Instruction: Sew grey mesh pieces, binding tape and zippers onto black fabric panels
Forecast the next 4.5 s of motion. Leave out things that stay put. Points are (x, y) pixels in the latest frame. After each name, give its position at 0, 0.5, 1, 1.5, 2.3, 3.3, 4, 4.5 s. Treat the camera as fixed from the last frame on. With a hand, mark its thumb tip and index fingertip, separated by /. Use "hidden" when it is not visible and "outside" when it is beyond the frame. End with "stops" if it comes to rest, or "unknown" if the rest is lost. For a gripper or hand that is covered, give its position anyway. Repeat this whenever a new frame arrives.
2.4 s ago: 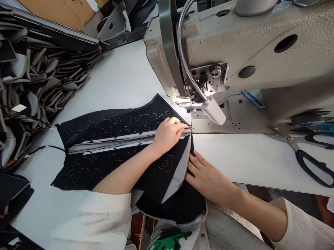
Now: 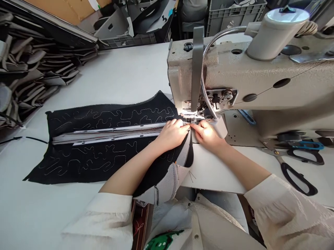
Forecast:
black embroidered fabric panel with white centre strips: (115, 139) (116, 140) (121, 139) (132, 130) (129, 133) (127, 135) (123, 132) (132, 129)
left hand: (185, 131)/(188, 127) (184, 132)/(185, 130) (187, 134)/(186, 124) (178, 150)/(183, 131) (184, 140)/(188, 122) (187, 147)/(187, 136) (179, 149)/(186, 129) (182, 143)/(190, 125)

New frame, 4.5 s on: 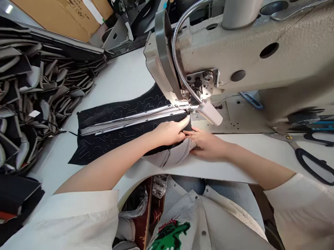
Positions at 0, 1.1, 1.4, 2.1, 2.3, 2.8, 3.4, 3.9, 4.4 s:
black embroidered fabric panel with white centre strips: (131, 125) (135, 118) (137, 116) (134, 114) (131, 115) (128, 115) (130, 117) (131, 125) (125, 128)
left hand: (180, 135)/(188, 117) (177, 132)/(187, 118) (177, 131)/(186, 118) (174, 128)/(185, 120) (177, 127)/(185, 120) (179, 125)/(187, 121) (168, 128)/(179, 123) (173, 121)/(186, 116) (175, 119)/(186, 114)
right hand: (190, 153)/(182, 153) (184, 153)/(174, 146) (179, 148)/(174, 140) (172, 156)/(174, 134) (172, 152)/(175, 132) (170, 152)/(174, 133) (170, 154)/(171, 136) (168, 151)/(168, 134) (169, 149)/(166, 137)

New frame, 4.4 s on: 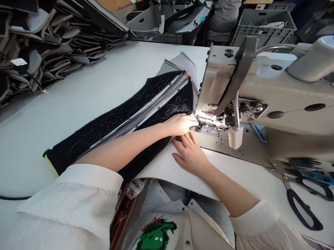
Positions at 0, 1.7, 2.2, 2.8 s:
black embroidered fabric panel with white centre strips: (133, 117) (126, 135) (67, 63) hidden
right hand: (173, 153)/(173, 140) (170, 147)/(165, 149) (174, 147)/(165, 144) (162, 170)/(154, 157)

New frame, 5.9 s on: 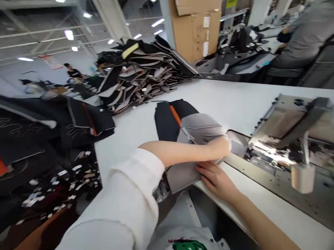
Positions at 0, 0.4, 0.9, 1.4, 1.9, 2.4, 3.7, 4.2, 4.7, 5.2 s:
black panel with orange stripe and grey mesh: (188, 132) (183, 134) (191, 137) (197, 131) (203, 129) (203, 127) hidden hidden hidden (204, 133)
left hand: (223, 148)/(222, 151) (200, 140)/(205, 136) (228, 166)/(226, 163) (231, 166)/(239, 156) (237, 160)/(245, 152) (239, 158)/(246, 152) unknown
right hand: (204, 176)/(195, 169) (213, 160)/(212, 145) (219, 184)/(219, 183) (244, 170)/(239, 161) (248, 167)/(244, 159) (251, 166)/(247, 157) unknown

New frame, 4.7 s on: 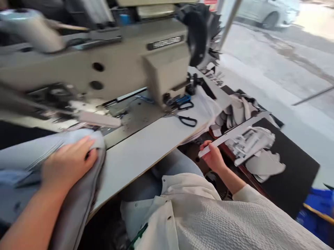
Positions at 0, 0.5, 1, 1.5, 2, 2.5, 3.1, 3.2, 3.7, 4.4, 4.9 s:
white binding strip with black edge: (235, 133) (112, 202) outside (62, 222) (114, 196) (127, 193) (85, 212) (95, 203) (115, 177) (93, 179) (103, 168)
right hand: (209, 142)/(204, 147) (96, 249)/outside (141, 208)/(134, 215) (105, 143)/(98, 138) (107, 153)/(111, 153) (108, 154)/(113, 154) (106, 149)/(107, 145) (103, 149)/(101, 142) (106, 148)/(108, 146) (72, 229)/(57, 232) (106, 209)/(101, 212)

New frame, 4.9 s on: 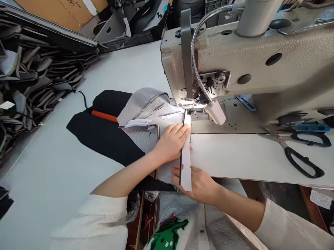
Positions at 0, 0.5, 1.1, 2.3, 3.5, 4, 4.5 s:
black panel with orange stripe and grey mesh: (128, 128) (132, 122) (133, 116) (138, 88) (135, 87) (117, 156) (128, 141)
white binding strip with black edge: (186, 146) (186, 133) (187, 123) hidden hidden (165, 116) (162, 120)
left hand: (191, 149)/(190, 131) (187, 149)/(189, 133) (184, 138)/(189, 131) (183, 112)/(181, 113) (143, 108)/(148, 102) (145, 164)/(147, 159) (146, 107)/(137, 98)
right hand: (178, 181)/(174, 179) (185, 172)/(178, 164) (190, 155)/(185, 147) (189, 140)/(183, 134) (189, 139)/(183, 137) (187, 154)/(173, 146) (180, 145)/(164, 135)

